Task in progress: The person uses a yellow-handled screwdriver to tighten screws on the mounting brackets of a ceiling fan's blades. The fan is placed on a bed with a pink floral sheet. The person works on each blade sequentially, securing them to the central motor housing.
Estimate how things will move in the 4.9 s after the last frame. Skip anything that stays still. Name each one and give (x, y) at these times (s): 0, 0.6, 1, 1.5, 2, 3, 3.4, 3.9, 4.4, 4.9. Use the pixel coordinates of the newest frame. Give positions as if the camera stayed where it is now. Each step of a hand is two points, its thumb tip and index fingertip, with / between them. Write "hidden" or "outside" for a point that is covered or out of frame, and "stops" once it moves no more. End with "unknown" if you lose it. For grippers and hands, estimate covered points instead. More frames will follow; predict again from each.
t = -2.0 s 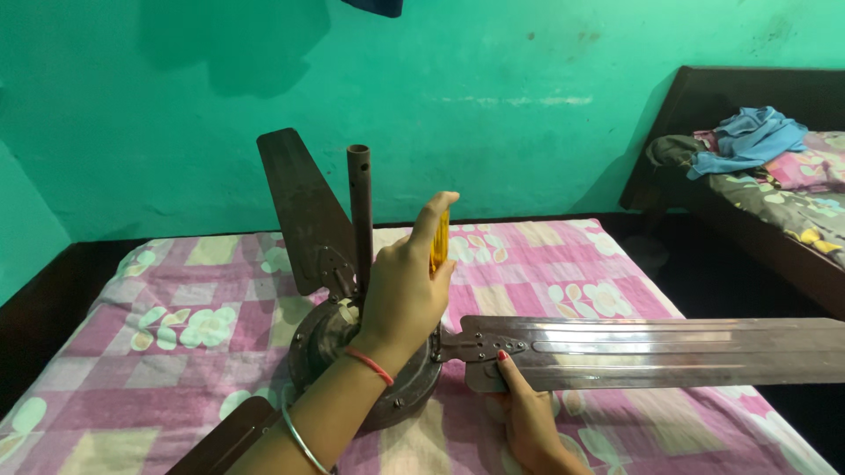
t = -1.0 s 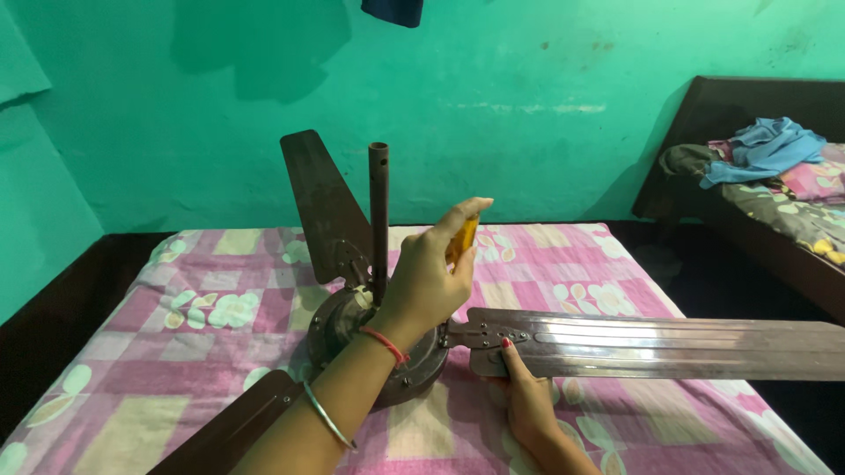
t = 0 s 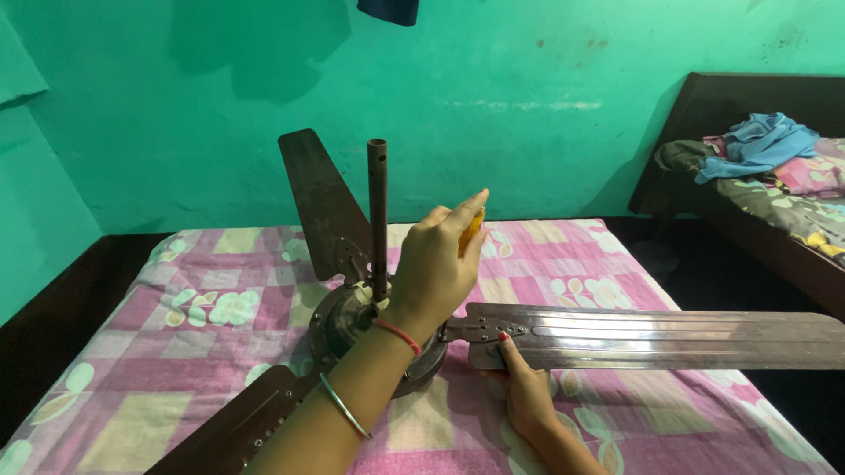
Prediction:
left hand: (482, 231)/(483, 191) (475, 237)/(465, 191) (480, 239)/(468, 191) (474, 234)/(462, 192) (475, 233)/(471, 186) (478, 229)/(469, 187) (470, 227)/(466, 180) (476, 222)/(470, 178) (479, 220)/(476, 183) (470, 221)/(462, 181)

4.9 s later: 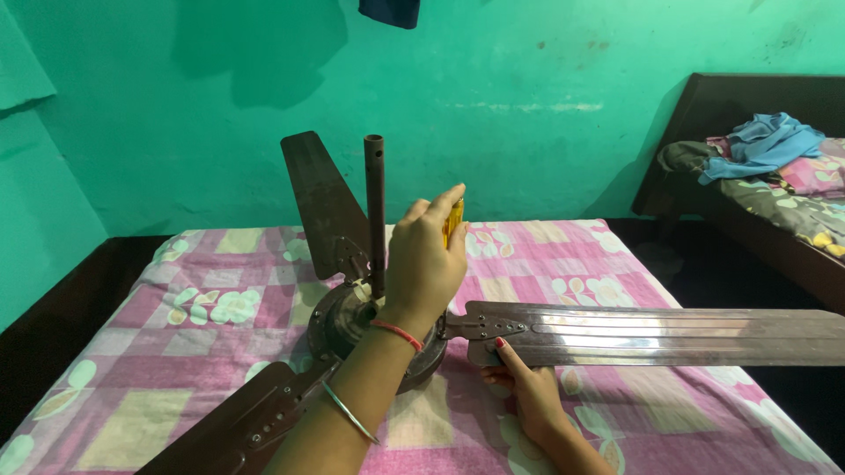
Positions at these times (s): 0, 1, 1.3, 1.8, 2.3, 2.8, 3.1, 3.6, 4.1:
yellow-handled screwdriver: (452, 231) (444, 239) (449, 235) (458, 238) (459, 234) (458, 232) (459, 243) (461, 244) (469, 240)
left hand: (466, 222)/(458, 182) (467, 232)/(449, 190) (461, 230)/(457, 186) (474, 231)/(473, 189) (468, 230)/(465, 185) (466, 233)/(463, 182) (478, 242)/(468, 193) (482, 242)/(471, 194) (484, 243)/(477, 199)

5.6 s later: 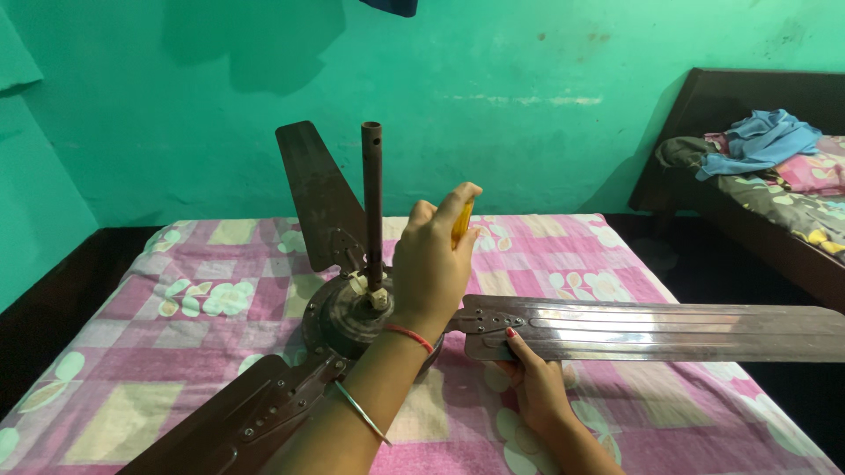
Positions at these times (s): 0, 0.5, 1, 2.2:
yellow-handled screwdriver: (459, 231) (469, 229) (461, 230) (417, 456)
left hand: (477, 232)/(472, 188) (481, 230)/(477, 186) (481, 232)/(471, 184) (464, 471)/(466, 448)
right hand: (515, 333)/(503, 332) (514, 333)/(501, 333) (514, 332)/(502, 332) (558, 337)/(546, 337)

